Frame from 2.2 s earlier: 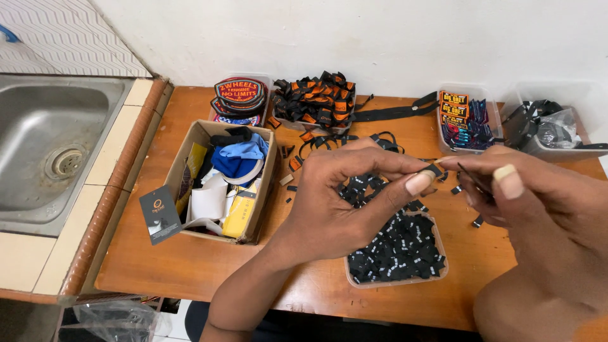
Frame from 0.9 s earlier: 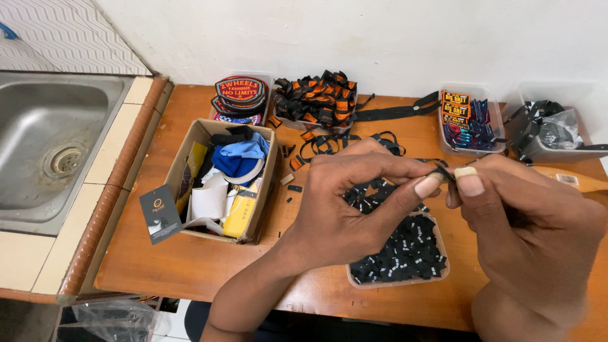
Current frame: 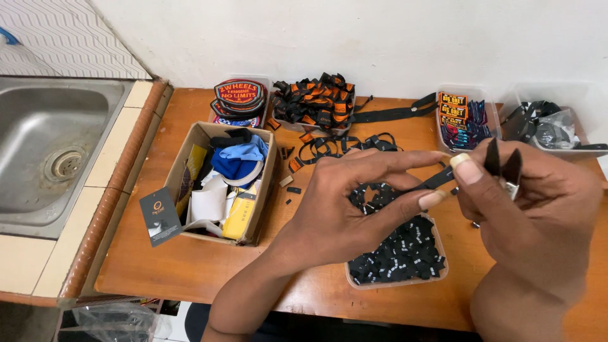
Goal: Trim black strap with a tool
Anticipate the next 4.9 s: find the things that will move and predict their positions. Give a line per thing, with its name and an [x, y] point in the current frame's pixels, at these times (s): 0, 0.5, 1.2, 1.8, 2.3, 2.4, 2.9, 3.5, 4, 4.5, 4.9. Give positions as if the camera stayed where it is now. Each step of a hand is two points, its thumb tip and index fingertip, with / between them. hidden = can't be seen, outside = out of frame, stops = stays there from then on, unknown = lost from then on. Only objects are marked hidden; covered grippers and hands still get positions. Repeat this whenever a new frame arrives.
black label strap: [439, 179] [452, 173] [440, 164] [440, 163] [438, 164] [436, 164] [434, 173] [449, 173] [430, 159] [428, 167] [431, 164]
thread snips with black blades: [505, 175] [530, 168] [454, 184] [451, 179] [448, 179] [447, 179] [481, 182] [523, 168] [457, 175] [451, 184] [454, 186]
left hand: [433, 196]/[439, 165] [427, 189]/[435, 171] [423, 180]/[423, 174] [422, 176]/[422, 177] [422, 179]/[422, 178] [422, 181]/[421, 176] [427, 185]/[430, 171] [430, 196]/[433, 177] [417, 178]/[421, 170] stops
right hand: [463, 159]/[472, 192] [495, 151]/[487, 170] [469, 172]/[481, 225] [466, 168]/[483, 228] [463, 168]/[460, 209] [463, 168]/[456, 206] [453, 181]/[455, 171] [488, 157]/[483, 168] [479, 166]/[447, 156] [466, 175]/[460, 210] [473, 173]/[457, 209]

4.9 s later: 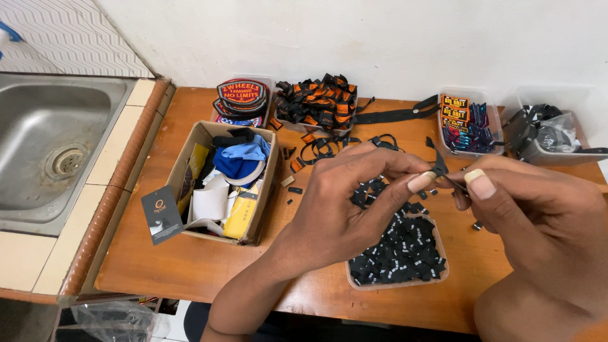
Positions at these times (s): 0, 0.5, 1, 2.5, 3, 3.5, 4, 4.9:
black label strap: [438, 165] [440, 168] [439, 170] [438, 179] [434, 183] [473, 184] [467, 180] [461, 198]
thread snips with black blades: [459, 187] [453, 184] [451, 183] [450, 187] [493, 183] [540, 177] [485, 206] [464, 213]
left hand: [424, 181]/[426, 173] [426, 186]/[427, 180] [424, 186]/[424, 181] [426, 193]/[428, 187] [438, 198]/[450, 163] [460, 207]/[456, 200] [453, 196]/[451, 196] [447, 217]/[449, 218]
right hand: [479, 175]/[462, 210] [469, 174]/[466, 210] [463, 171]/[463, 207] [461, 176]/[462, 211] [453, 175]/[493, 211] [501, 159]/[523, 205] [508, 197]/[490, 238] [477, 206]/[471, 243]

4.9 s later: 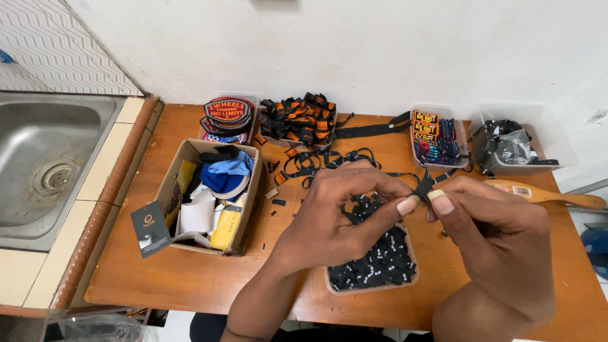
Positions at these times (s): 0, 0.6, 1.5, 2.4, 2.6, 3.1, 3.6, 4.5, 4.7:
black label strap: [424, 185] [419, 202] [427, 195] [423, 197] [422, 198] [418, 202] [423, 200] [419, 205] [416, 208]
thread snips with black blades: [430, 200] [453, 200] [462, 191] [432, 210] [431, 210] [427, 210] [432, 213] [460, 209] [462, 207]
left hand: [412, 203]/[414, 203] [413, 212]/[417, 198] [413, 212]/[412, 209] [413, 212]/[412, 214] [413, 212]/[409, 214] [413, 215]/[412, 214] [414, 213]/[413, 215] [416, 216]/[419, 200] [414, 221]/[413, 196]
right hand: [440, 194]/[438, 228] [465, 207]/[436, 196] [475, 198]/[444, 180] [445, 202]/[450, 243] [442, 203]/[440, 236] [438, 204]/[439, 233] [446, 204]/[448, 242] [447, 211]/[434, 209] [428, 200]/[458, 239]

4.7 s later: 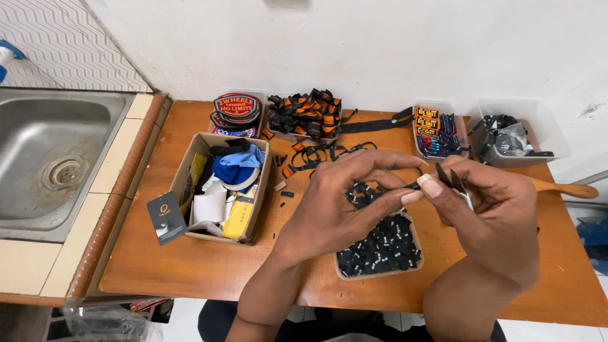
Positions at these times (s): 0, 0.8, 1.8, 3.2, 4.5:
black label strap: [414, 186] [417, 172] [418, 172] [410, 183] [418, 172]
thread snips with black blades: [456, 185] [460, 187] [429, 186] [453, 186] [430, 190]
left hand: [413, 195]/[411, 173] [403, 186]/[402, 182] [403, 185]/[404, 182] [412, 191]/[411, 173] [407, 185]/[407, 182]
right hand: [425, 180]/[453, 215] [478, 175]/[444, 172] [440, 186]/[443, 220] [423, 180]/[442, 213] [441, 178]/[442, 221]

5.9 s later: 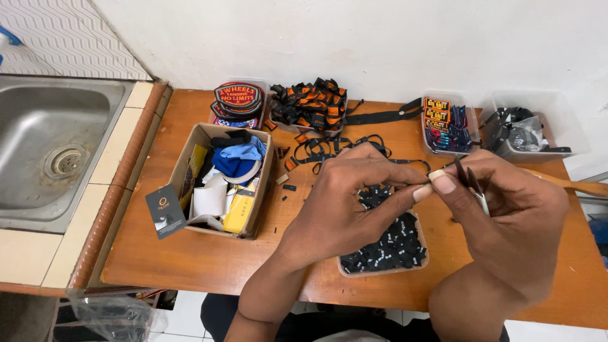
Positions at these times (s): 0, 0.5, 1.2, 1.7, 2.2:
black label strap: [427, 181] [435, 178] [443, 173] [426, 164] [423, 165]
thread snips with black blades: [473, 184] [489, 177] [502, 171] [444, 185] [435, 180]
left hand: [424, 190]/[427, 180] [423, 190]/[424, 182] [423, 189]/[425, 177] [415, 180]/[419, 173] [412, 179]/[415, 171]
right hand: [439, 176]/[446, 190] [460, 164]/[461, 181] [473, 157]/[478, 189] [459, 177]/[435, 191] [449, 176]/[446, 209]

